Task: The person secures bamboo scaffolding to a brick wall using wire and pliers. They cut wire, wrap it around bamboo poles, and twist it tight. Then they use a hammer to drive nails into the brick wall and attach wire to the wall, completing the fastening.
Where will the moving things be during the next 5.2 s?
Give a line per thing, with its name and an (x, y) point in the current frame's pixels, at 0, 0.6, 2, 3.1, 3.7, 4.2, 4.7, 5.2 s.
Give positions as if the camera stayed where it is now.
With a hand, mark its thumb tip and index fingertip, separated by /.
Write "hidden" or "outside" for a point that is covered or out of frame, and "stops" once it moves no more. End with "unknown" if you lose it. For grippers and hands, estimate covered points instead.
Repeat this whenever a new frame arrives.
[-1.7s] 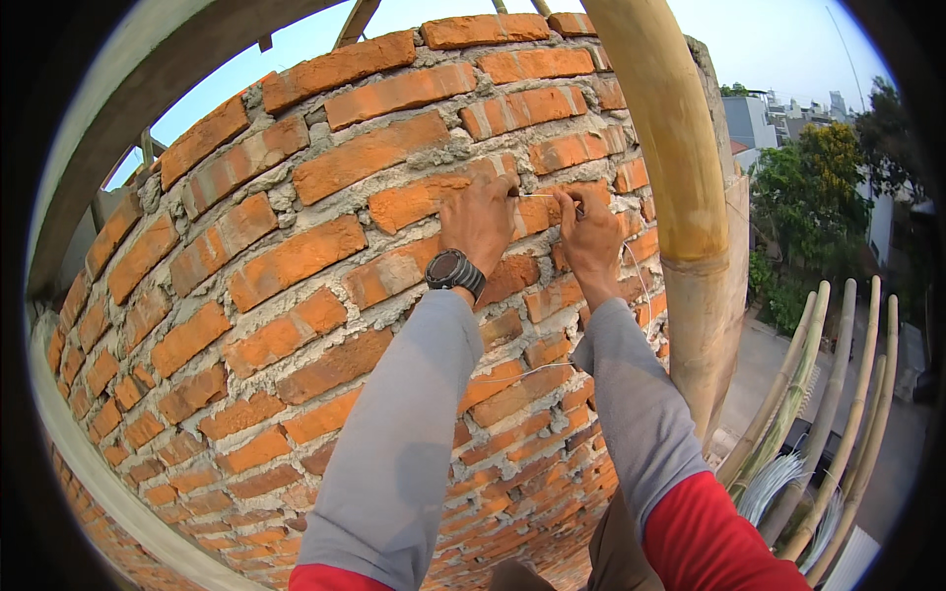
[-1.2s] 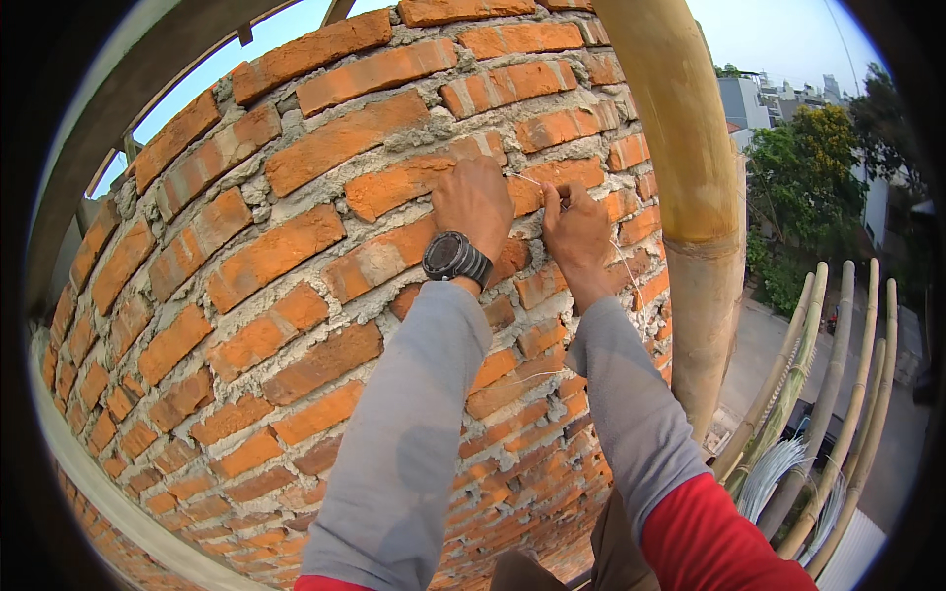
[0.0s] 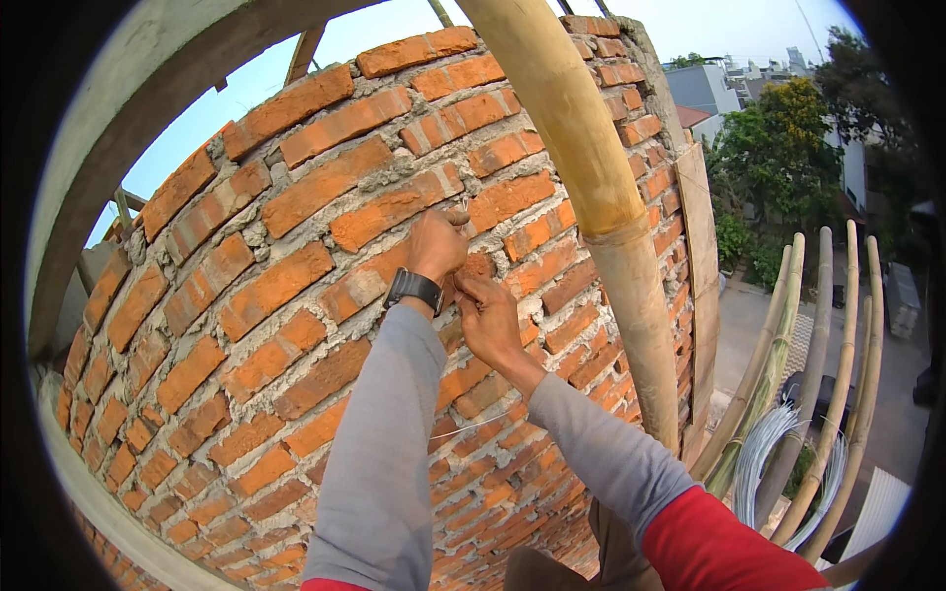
thin tie wire strand: (488, 420) (493, 343) (541, 351) (548, 271) stops
metal pincer pliers: hidden hidden hidden hidden hidden (251, 111) (214, 91) (232, 78)
left hand: (460, 235)/(460, 219) (462, 223)/(463, 216) (489, 213)/(476, 221) (320, 65)/(304, 74) (263, 102)/(250, 106) (257, 114)/(241, 120) (249, 103)/(217, 87) (267, 70)/(277, 62)
right hand: (464, 298)/(457, 277) (468, 218)/(467, 210) (450, 224)/(446, 224) (542, 425)/(537, 425) (541, 441)/(531, 430) (548, 455)/(537, 442) (538, 464)/(536, 451) (495, 425)/(494, 397)

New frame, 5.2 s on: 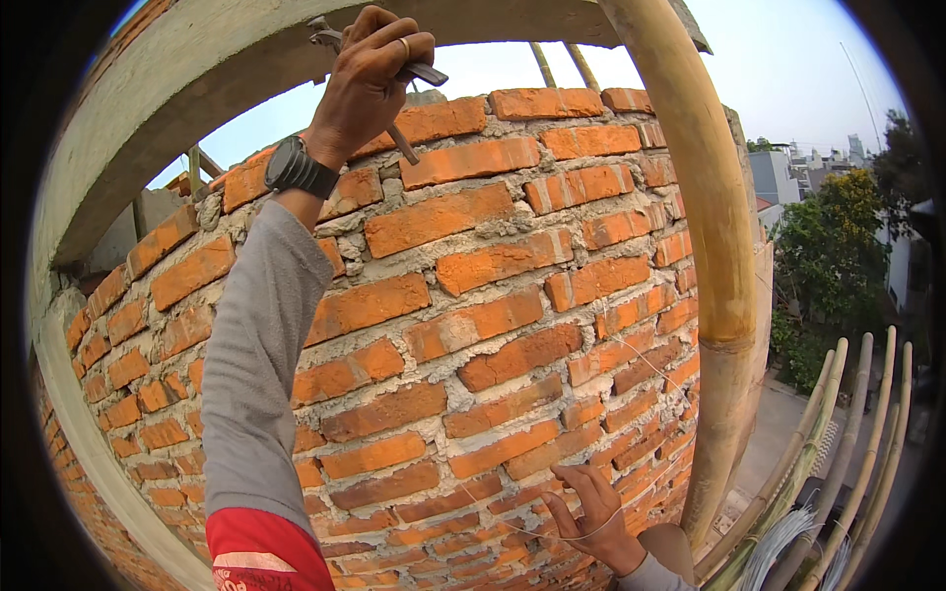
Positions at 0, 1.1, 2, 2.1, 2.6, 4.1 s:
thin tie wire strand: (665, 380) (627, 415) (528, 453) (552, 456) (543, 440) (616, 390)
metal pincer pliers: (378, 71) (562, 551) (593, 390) (582, 373) (552, 329) (630, 392)
left hand: (417, 77)/(434, 71) (581, 336)/(570, 324) (535, 309)/(546, 293) (547, 309)/(557, 298) (531, 287)/(539, 299) (588, 275)/(596, 301)
right hand: (555, 495)/(561, 468) (555, 531)/(563, 531) (580, 387)/(576, 394) (572, 361)/(564, 370) (553, 315)/(535, 329) (617, 380)/(614, 393)

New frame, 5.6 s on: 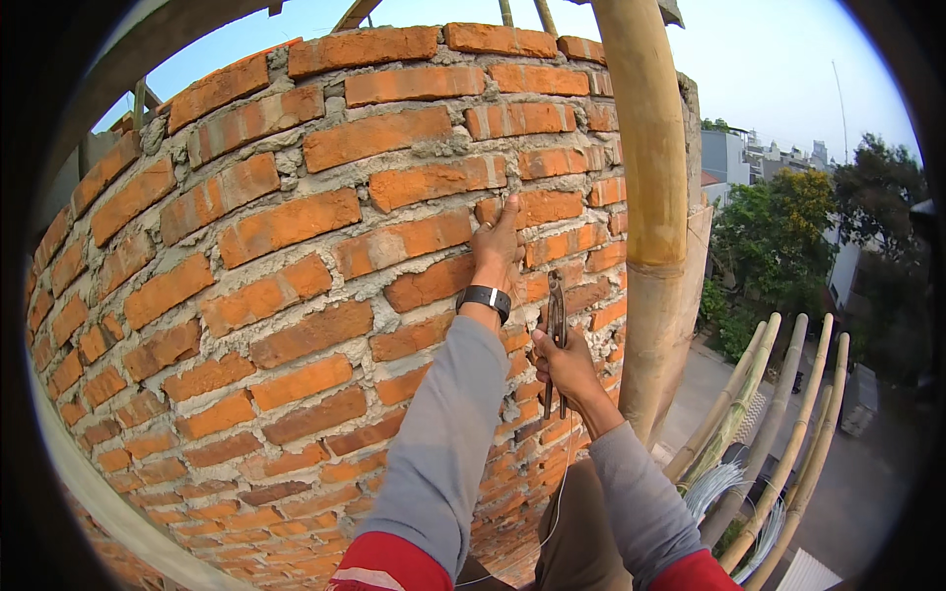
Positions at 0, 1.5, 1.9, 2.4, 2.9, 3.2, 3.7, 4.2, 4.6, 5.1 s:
thin tie wire strand: (569, 443) (545, 430) (558, 440) (516, 402) (526, 391) (500, 282) (445, 415) (564, 372) (571, 547) (538, 445)
metal pincer pliers: (556, 332) (540, 258) (549, 259) (516, 264) (509, 266) (503, 262) (494, 272) (525, 266) (536, 249) (535, 256)
left hand: (511, 197)/(515, 214) (509, 238)/(506, 224) (515, 249)/(511, 229) (489, 244)/(499, 247) (517, 220)/(513, 241) (514, 219)/(510, 240) (498, 207)/(494, 226) (533, 214)/(535, 238) (545, 215)/(552, 233) (535, 207)/(541, 228)
right hand: (537, 330)/(539, 336) (530, 259)/(541, 269) (531, 247)/(547, 245) (497, 266)/(519, 275) (499, 325)/(522, 293) (505, 308)/(518, 295) (472, 319)/(506, 297) (504, 322)/(504, 320) (548, 313)/(567, 280) (532, 295)/(530, 301)

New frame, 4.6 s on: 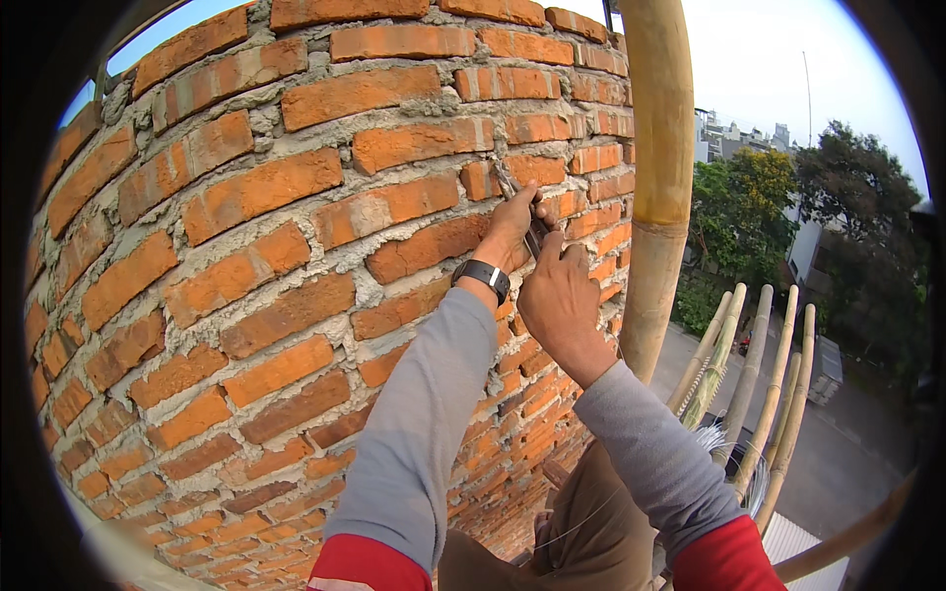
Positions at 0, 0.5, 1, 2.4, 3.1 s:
thin tie wire strand: (584, 517) (543, 415) (539, 416) (511, 334) (556, 401)
metal pincer pliers: (523, 214) (526, 220) (524, 225) (518, 239) (510, 222)
left hand: (531, 180)/(539, 199) (524, 171)/(529, 192) (522, 186)/(524, 211) (528, 180)/(524, 198) (520, 180)/(523, 197)
right hand: (539, 279)/(558, 245) (527, 259)/(523, 266) (519, 290)/(538, 285) (496, 286)/(499, 282) (509, 260)/(496, 273)

